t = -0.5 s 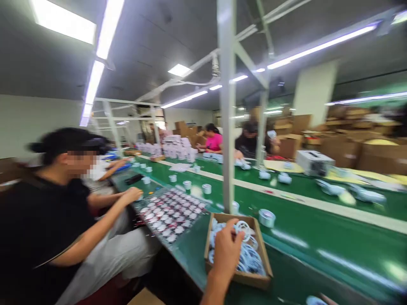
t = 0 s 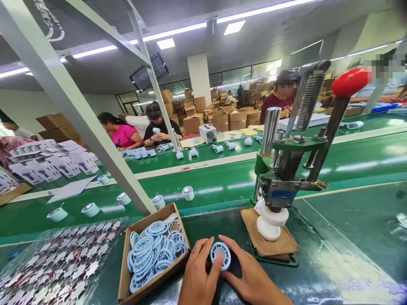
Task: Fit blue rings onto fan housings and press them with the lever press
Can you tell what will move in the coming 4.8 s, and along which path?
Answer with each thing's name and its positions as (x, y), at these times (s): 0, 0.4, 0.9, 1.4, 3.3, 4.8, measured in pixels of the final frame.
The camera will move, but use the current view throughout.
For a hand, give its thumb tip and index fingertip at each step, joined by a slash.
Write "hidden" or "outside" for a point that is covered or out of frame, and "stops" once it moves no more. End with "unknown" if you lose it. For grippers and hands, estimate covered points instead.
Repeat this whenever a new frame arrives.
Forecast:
press lever with red knob: (334, 123) (334, 123) (334, 123) (334, 123) (331, 137) hidden
light blue fan housing: (220, 258) (220, 258) (221, 259) (221, 258) hidden (266, 231)
left hand: (219, 255)/(216, 239) (218, 272)/(216, 241) (217, 266)/(216, 244) (218, 271)/(215, 246) unknown
right hand: (227, 273)/(220, 239) (228, 274)/(220, 240) (228, 272)/(221, 240) (228, 274)/(220, 241) (344, 59)/(318, 73) unknown

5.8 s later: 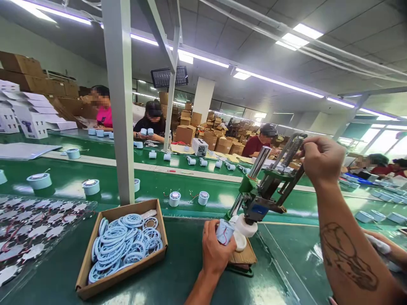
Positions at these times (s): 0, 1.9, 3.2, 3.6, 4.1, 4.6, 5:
light blue fan housing: (203, 197) hidden (195, 256) stops
left hand: (228, 238)/(222, 225) (192, 256)/(194, 246) (191, 265)/(190, 243) (192, 271)/(192, 249) (190, 267)/(192, 244) (191, 267)/(185, 248) (190, 267)/(186, 248)
right hand: (306, 147)/(296, 145) (205, 197)/(212, 189) (192, 269)/(193, 243) (193, 270)/(193, 243) (194, 268)/(194, 242) stops

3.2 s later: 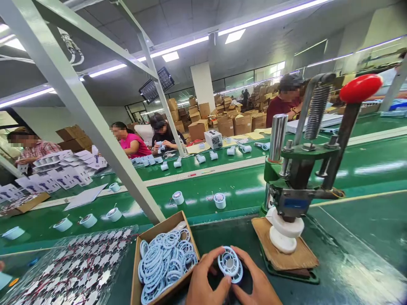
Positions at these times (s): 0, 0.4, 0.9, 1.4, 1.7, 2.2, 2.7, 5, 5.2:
press lever with red knob: (345, 129) (345, 129) (345, 129) (345, 129) (345, 129) (345, 129) (335, 138) hidden hidden
light blue fan housing: (231, 268) (232, 268) (232, 268) (231, 267) (232, 268) (235, 262) (280, 236) hidden hidden
light blue fan housing: (219, 201) (219, 201) (219, 201) (219, 201) (219, 201) (219, 201) (219, 201) hidden (251, 194)
left hand: (228, 281)/(223, 253) (234, 285)/(228, 259) (230, 281)/(226, 253) (232, 279)/(222, 256) (231, 279)/(222, 258) (241, 270)/(228, 251) (290, 241)/(277, 217) unknown
right hand: (233, 281)/(229, 250) (236, 281)/(229, 250) (235, 279)/(229, 249) (238, 281)/(231, 247) (238, 280)/(231, 247) (257, 285)/(240, 249) (342, 73)/(325, 78) (239, 200)/(242, 185) (243, 200)/(248, 189)

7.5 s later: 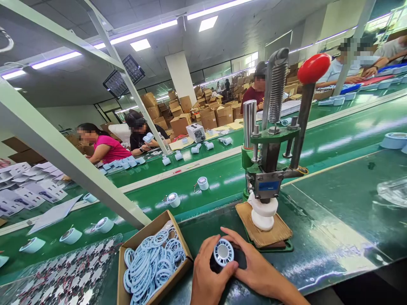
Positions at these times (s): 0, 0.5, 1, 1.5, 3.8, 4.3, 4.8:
press lever with red knob: (304, 110) (304, 110) (304, 110) (304, 110) (311, 133) hidden hidden
light blue fan housing: (223, 254) (225, 253) (224, 253) (224, 253) (261, 223) (260, 221) (258, 217)
left hand: (233, 262)/(220, 237) (229, 262)/(221, 234) (228, 261)/(215, 241) (230, 262)/(218, 239) (277, 227)/(253, 206) (272, 229)/(249, 206) (266, 221)/(254, 203)
right hand: (234, 269)/(223, 231) (229, 265)/(222, 231) (232, 265)/(222, 234) (231, 264)/(222, 238) (342, 31)/(301, 61) unknown

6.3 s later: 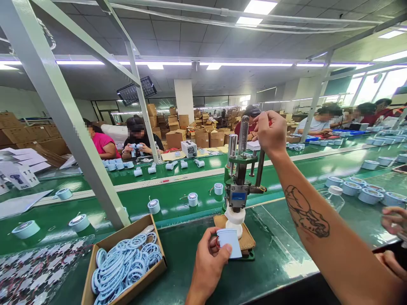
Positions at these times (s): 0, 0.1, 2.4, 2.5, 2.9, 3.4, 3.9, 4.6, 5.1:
light blue fan housing: (218, 188) (218, 188) hidden (200, 204) (199, 205) (207, 194) (194, 201) (184, 229) (184, 229)
light blue fan housing: (193, 199) (193, 199) (193, 199) (193, 199) (193, 199) (193, 199) (178, 205) (169, 230) (169, 230)
light blue fan housing: (154, 206) (154, 206) (154, 206) (154, 206) (154, 206) (154, 206) (154, 206) (181, 203) (203, 239)
light blue spoked ring: hidden hidden hidden hidden hidden hidden hidden (135, 243) (165, 253)

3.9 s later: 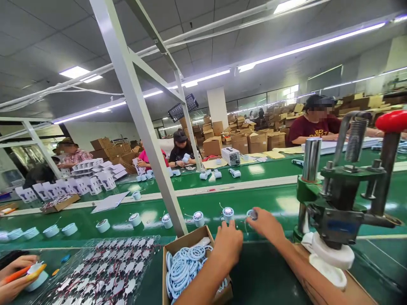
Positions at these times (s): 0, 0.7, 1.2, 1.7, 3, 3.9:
light blue fan housing: (252, 216) (247, 249) stops
light blue fan housing: (228, 215) (229, 246) stops
light blue fan housing: (198, 219) (230, 213) (265, 264) outside outside hidden
light blue spoked ring: hidden (198, 252) (237, 278) outside (283, 304) hidden
left hand: (235, 247)/(242, 241) (197, 263)/(199, 247) (248, 296)/(234, 259) outside/(270, 303) outside/(277, 289) unknown
right hand: (250, 217)/(252, 212) (226, 212)/(228, 205) (268, 272)/(264, 240) outside/(276, 291) outside/(274, 281) unknown

